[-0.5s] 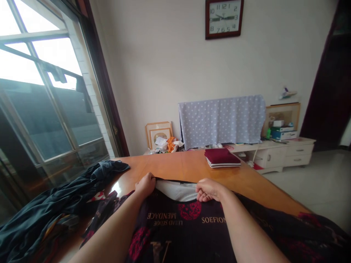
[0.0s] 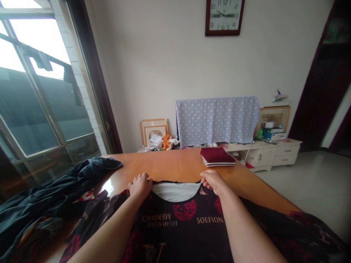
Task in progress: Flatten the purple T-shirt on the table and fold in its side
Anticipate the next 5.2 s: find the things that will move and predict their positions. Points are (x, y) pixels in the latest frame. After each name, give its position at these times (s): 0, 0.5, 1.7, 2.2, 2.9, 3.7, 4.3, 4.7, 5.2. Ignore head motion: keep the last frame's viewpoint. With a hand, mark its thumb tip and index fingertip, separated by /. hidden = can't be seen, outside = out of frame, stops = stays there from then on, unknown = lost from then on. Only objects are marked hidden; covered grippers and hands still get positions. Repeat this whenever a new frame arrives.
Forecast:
dark purple patterned T-shirt: (175, 234) (180, 234) (168, 242) (154, 247) (160, 237) (158, 253) (165, 244) (167, 243) (164, 244)
left hand: (152, 179)/(149, 178) (173, 189)/(172, 188) (157, 187)/(156, 183) (49, 228)/(63, 211) (79, 206)/(82, 203) (37, 235)/(42, 226) (116, 198)/(115, 201) (112, 195)/(116, 193) (140, 182)/(144, 182)
right hand: (202, 176)/(201, 179) (202, 183)/(203, 184) (188, 187)/(190, 189) (188, 188)/(190, 190) (187, 187)/(190, 189) stops

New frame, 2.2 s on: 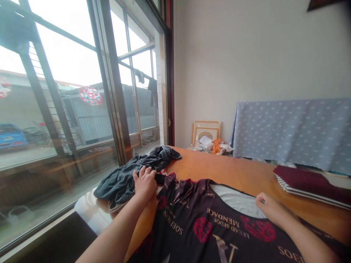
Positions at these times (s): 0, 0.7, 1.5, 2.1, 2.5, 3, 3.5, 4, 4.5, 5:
dark purple patterned T-shirt: (219, 237) (224, 232) (225, 244) (228, 243) (229, 242) (226, 241) (229, 239) (230, 239) (227, 242) (228, 242)
left hand: (153, 180)/(157, 174) (164, 175)/(164, 173) (150, 182)/(151, 177) (186, 179)/(184, 181) (182, 176)/(183, 175) (205, 175)/(207, 176) (213, 182)/(212, 181) (212, 176)/(212, 178) (212, 181)/(208, 182) (211, 183)/(200, 176)

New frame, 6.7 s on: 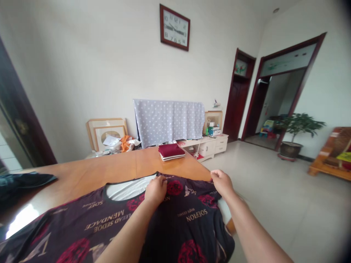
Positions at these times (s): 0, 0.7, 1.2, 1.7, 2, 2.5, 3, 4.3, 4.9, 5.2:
dark purple patterned T-shirt: (123, 235) (127, 227) (124, 229) (124, 231) (124, 229) (124, 229) (126, 228) stops
left hand: (166, 181)/(167, 180) (175, 186)/(175, 186) (170, 185)/(172, 183) (165, 182)/(165, 176) (166, 183)/(167, 177) (173, 185)/(170, 179) (188, 189)/(189, 183) (192, 197)/(190, 186) stops
right hand: (213, 174)/(210, 174) (200, 193)/(204, 199) (184, 185)/(182, 186) (177, 189)/(179, 187) (183, 173)/(184, 177) (189, 170)/(189, 172) (215, 177)/(212, 174) (226, 175)/(226, 177) (221, 181)/(227, 178) (223, 177)/(224, 180)

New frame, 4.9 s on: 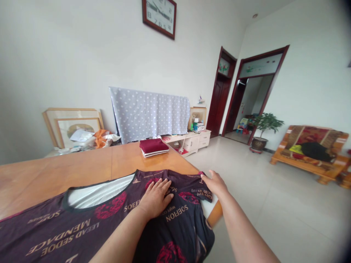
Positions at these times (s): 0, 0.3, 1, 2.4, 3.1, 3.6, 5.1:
dark purple patterned T-shirt: (90, 240) (91, 241) (88, 243) (90, 246) (88, 247) (90, 243) (93, 245)
left hand: (173, 195)/(173, 183) (173, 195)/(173, 184) (160, 177)/(160, 182) (153, 185)/(152, 185) (149, 185)/(146, 190) (155, 193)/(149, 193) (152, 187)/(145, 191)
right hand: (203, 176)/(208, 172) (205, 172)/(206, 175) (190, 178)/(188, 181) (189, 222)/(183, 221) (184, 190)/(183, 195) (172, 176)/(170, 174) (189, 202)/(190, 205)

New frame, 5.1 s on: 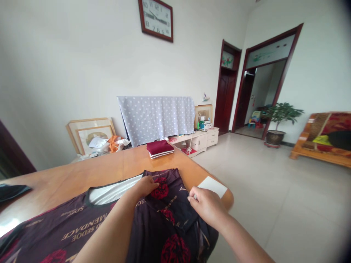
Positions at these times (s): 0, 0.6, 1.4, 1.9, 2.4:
dark purple patterned T-shirt: (110, 234) (125, 218) (127, 213) (121, 222) (108, 242)
left hand: (158, 185)/(152, 189) (178, 170)/(175, 170) (173, 163)/(174, 163) (173, 171)/(175, 170) (158, 193)/(160, 192)

